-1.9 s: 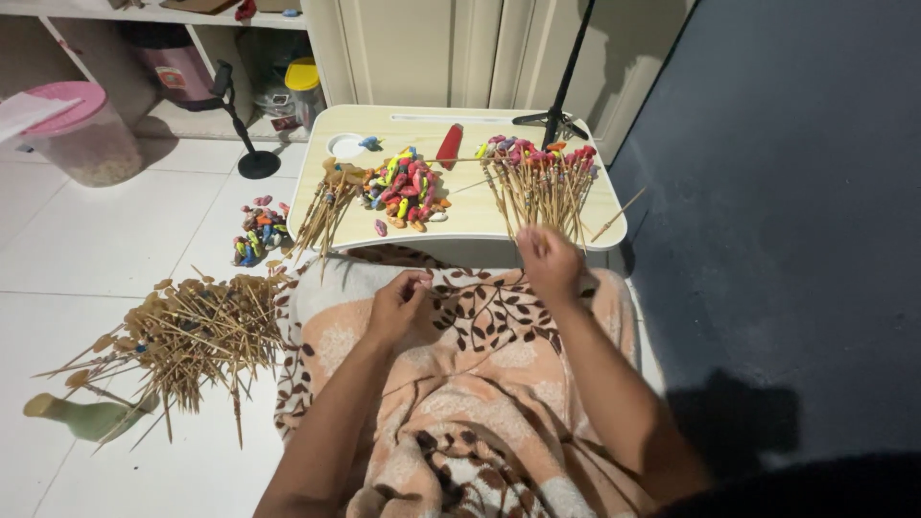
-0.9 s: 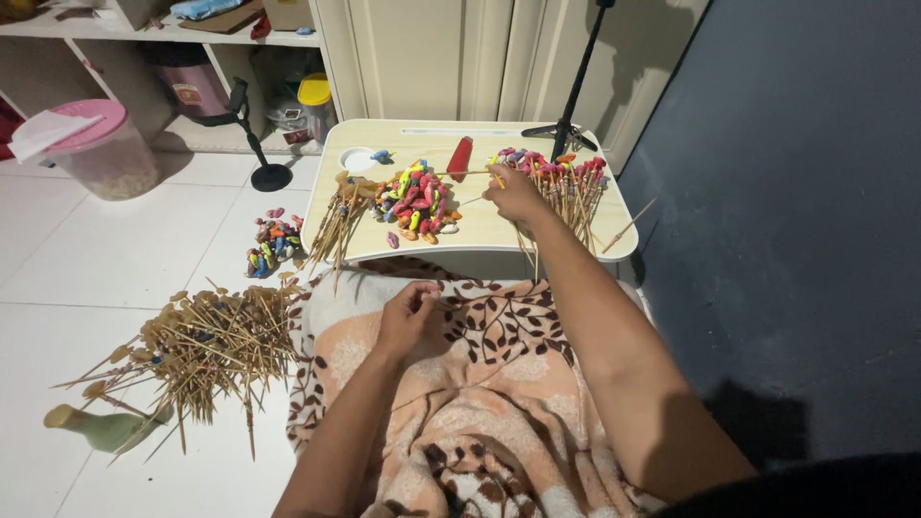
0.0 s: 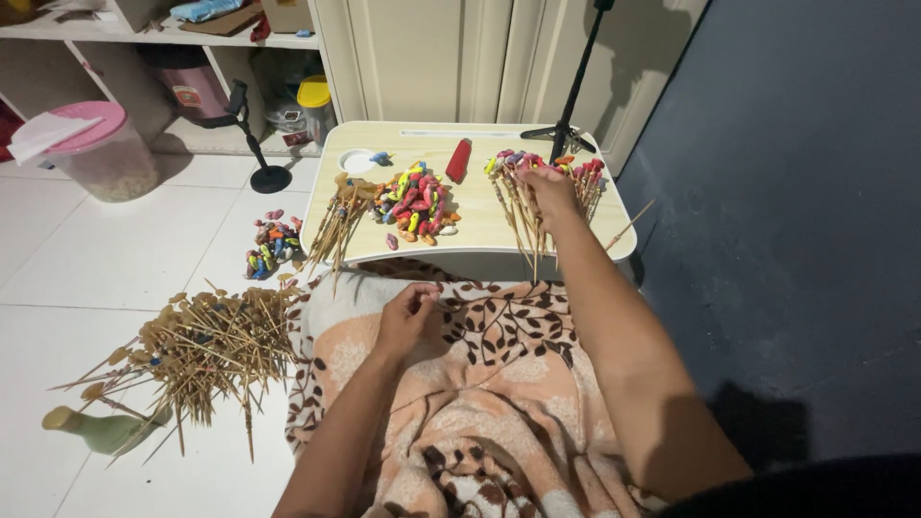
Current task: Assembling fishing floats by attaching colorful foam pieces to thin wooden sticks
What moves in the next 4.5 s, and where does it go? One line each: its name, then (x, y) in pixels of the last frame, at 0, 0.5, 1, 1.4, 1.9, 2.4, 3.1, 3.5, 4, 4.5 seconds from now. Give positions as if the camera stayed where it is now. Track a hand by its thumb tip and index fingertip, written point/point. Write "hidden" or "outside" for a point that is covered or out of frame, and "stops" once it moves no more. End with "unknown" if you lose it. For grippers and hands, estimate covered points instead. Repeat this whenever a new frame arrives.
thin wooden stick with a tan tip: hidden hidden hidden hidden hidden (529, 318) (499, 252) stops
pink foam float piece: (547, 173) hidden hidden hidden hidden (501, 294) (447, 302) stops
small yellow-orange hand tool: hidden hidden hidden (553, 194) (554, 194) (538, 242) (516, 305) stops
left hand: (438, 298)/(440, 291) (438, 298)/(440, 291) (437, 299)/(440, 293) (438, 299)/(442, 292) (438, 300)/(441, 293) (457, 287)/(460, 264) (454, 310)/(450, 292) stops
right hand: (523, 171)/(526, 175) (535, 198)/(539, 189) (541, 203)/(538, 195) (542, 204)/(539, 196) (543, 200)/(541, 186) (507, 302)/(497, 296) (522, 310)/(511, 295) stops

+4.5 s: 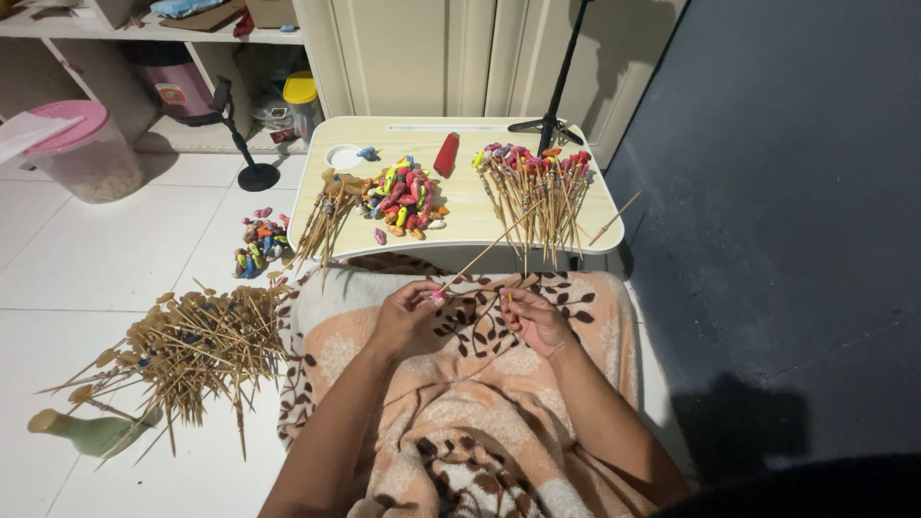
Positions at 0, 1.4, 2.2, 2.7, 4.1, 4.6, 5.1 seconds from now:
thin wooden stick with a tan tip: (488, 249) (489, 248) (485, 243) (550, 214) (594, 252) (595, 283) (583, 245)
pink foam float piece: (436, 295) (437, 294) (435, 287) (481, 273) (486, 274) stops
small yellow-orange hand tool: (508, 299) (507, 299) (507, 291) (513, 284) (505, 277) (514, 285) (533, 290)
left hand: (443, 302)/(440, 285) (444, 303)/(440, 285) (443, 295)/(441, 280) (487, 283)/(482, 261) (491, 282)/(493, 260) (491, 284)/(497, 263) (491, 279)/(490, 259)
right hand: (514, 305)/(503, 289) (512, 306)/(502, 289) (506, 299)/(501, 280) (498, 279)/(498, 266) (513, 275)/(503, 271) (503, 282)/(498, 282) (506, 278)/(504, 277)

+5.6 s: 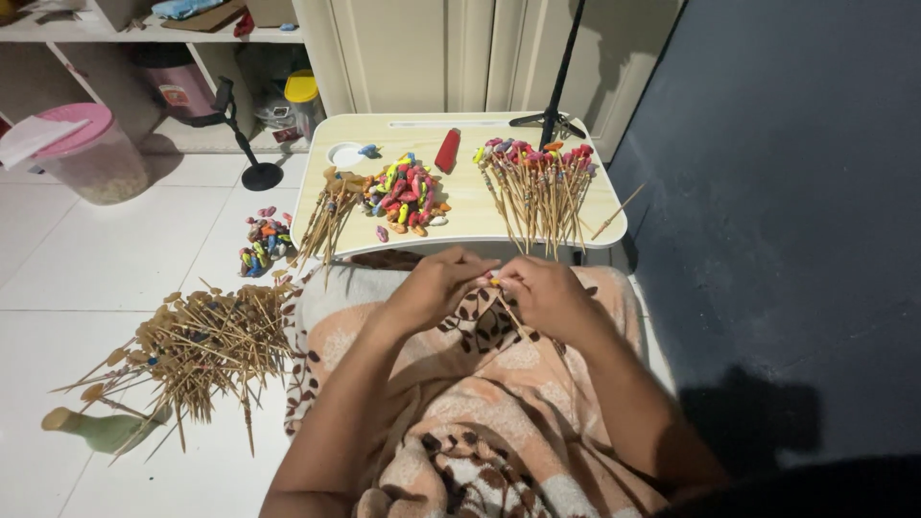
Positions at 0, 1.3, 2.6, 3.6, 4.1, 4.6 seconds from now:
thin wooden stick with a tan tip: (525, 338) (593, 307) (579, 342) (488, 287) (536, 313) (484, 296)
pink foam float piece: (486, 276) (493, 270) (500, 264) (485, 250) (487, 257) (493, 258)
left hand: (486, 283)/(499, 266) (497, 273)/(500, 261) (509, 271)/(508, 228) (486, 258)/(489, 243) (492, 263)/(487, 251) (488, 261)/(481, 243)
right hand: (504, 283)/(502, 284) (507, 275)/(501, 274) (506, 265)/(511, 255) (489, 272)/(491, 238) (488, 272)/(491, 253) (494, 266)/(503, 271)

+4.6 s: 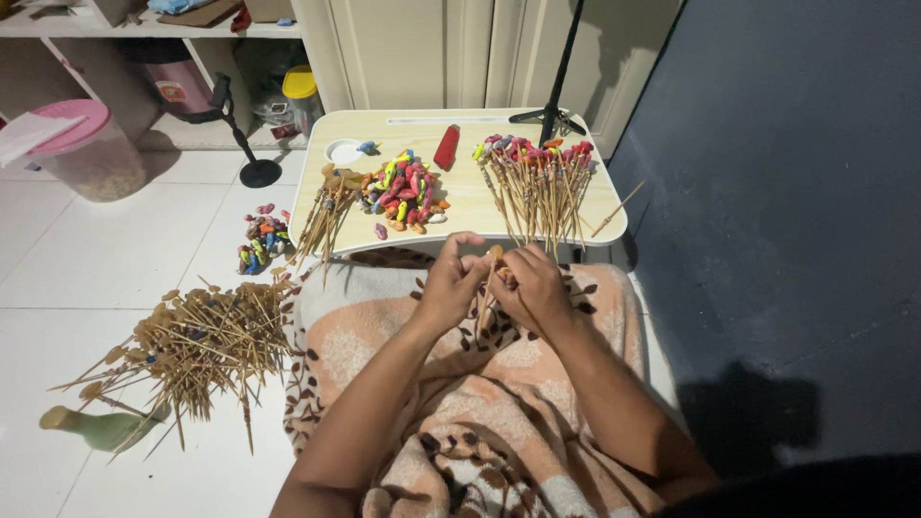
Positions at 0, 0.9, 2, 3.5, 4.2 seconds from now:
thin wooden stick with a tan tip: (484, 295) (486, 264) (497, 269) (500, 230) (328, 190)
pink foam float piece: (492, 257) (505, 259) (514, 270) (557, 212) (514, 256)
small yellow-orange hand tool: hidden (522, 257) (533, 255) (575, 215) (535, 248)
left hand: (487, 261)/(480, 242) (491, 256)/(489, 227) (516, 286)/(515, 261) (457, 265)/(461, 256) (328, 224)/(325, 220)
right hand: (493, 266)/(502, 270) (513, 259)/(497, 240) (517, 267)/(511, 256) (561, 213)/(564, 213) (518, 254)/(519, 248)

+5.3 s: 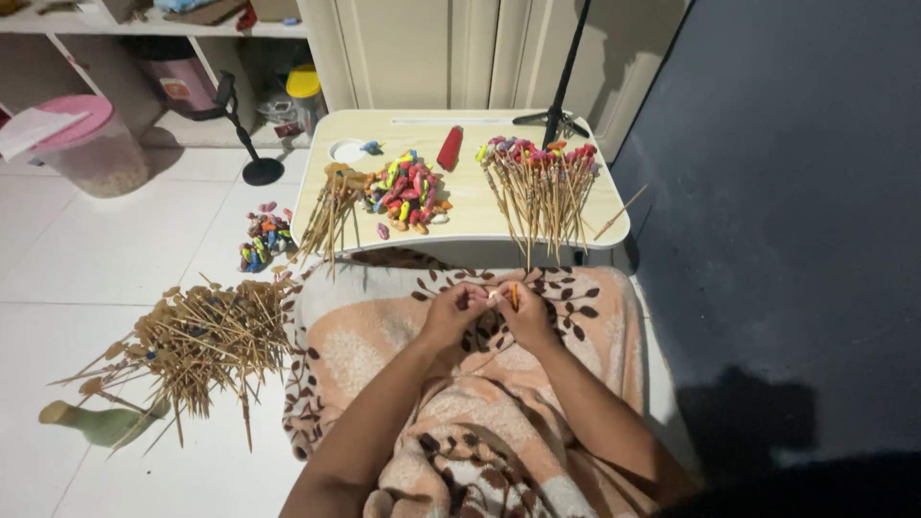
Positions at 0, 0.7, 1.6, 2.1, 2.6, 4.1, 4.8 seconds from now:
left hand: (489, 306)/(485, 294) (480, 306)/(476, 295) (477, 289)/(476, 280) (475, 298)/(474, 288) (478, 302)/(481, 293) (476, 297)/(479, 286) (480, 305)/(481, 294)
right hand: (495, 299)/(497, 294) (480, 302)/(479, 296) (491, 290)/(486, 290) (481, 304)/(484, 294) (477, 306)/(474, 286) (483, 294)/(482, 285) (480, 297)/(476, 286)

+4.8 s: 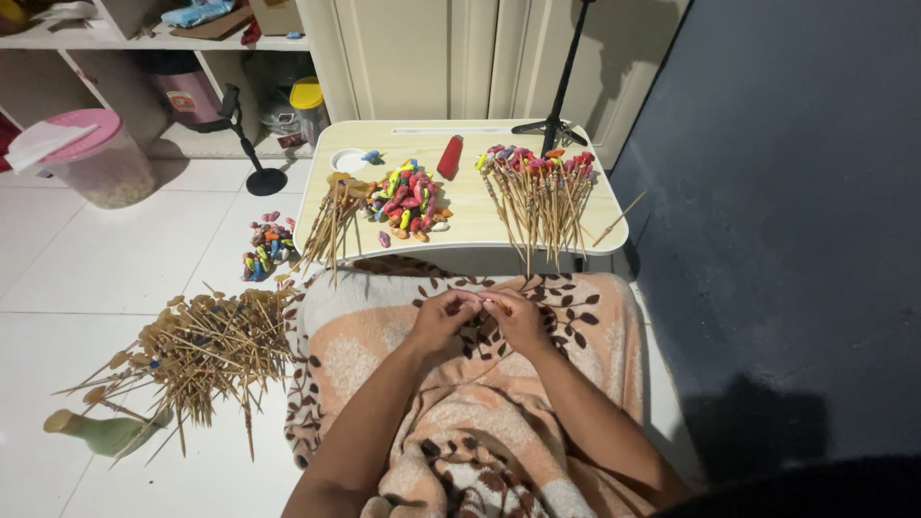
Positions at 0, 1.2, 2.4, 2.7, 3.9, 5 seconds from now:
pink foam float piece: (482, 299) (482, 296) (493, 282) (497, 274) (510, 263) (505, 276)
small yellow-orange hand tool: hidden hidden (520, 287) (525, 286) (547, 277) hidden
left hand: (481, 311)/(482, 300) (474, 307)/(477, 294) (488, 292)/(489, 280) (496, 284)/(495, 276) (511, 274)/(505, 250) (505, 282)/(504, 275)
right hand: (481, 303)/(477, 292) (487, 305)/(489, 296) (498, 283)/(495, 274) (502, 276)/(499, 269) (524, 264)/(514, 255) (510, 273)/(509, 270)

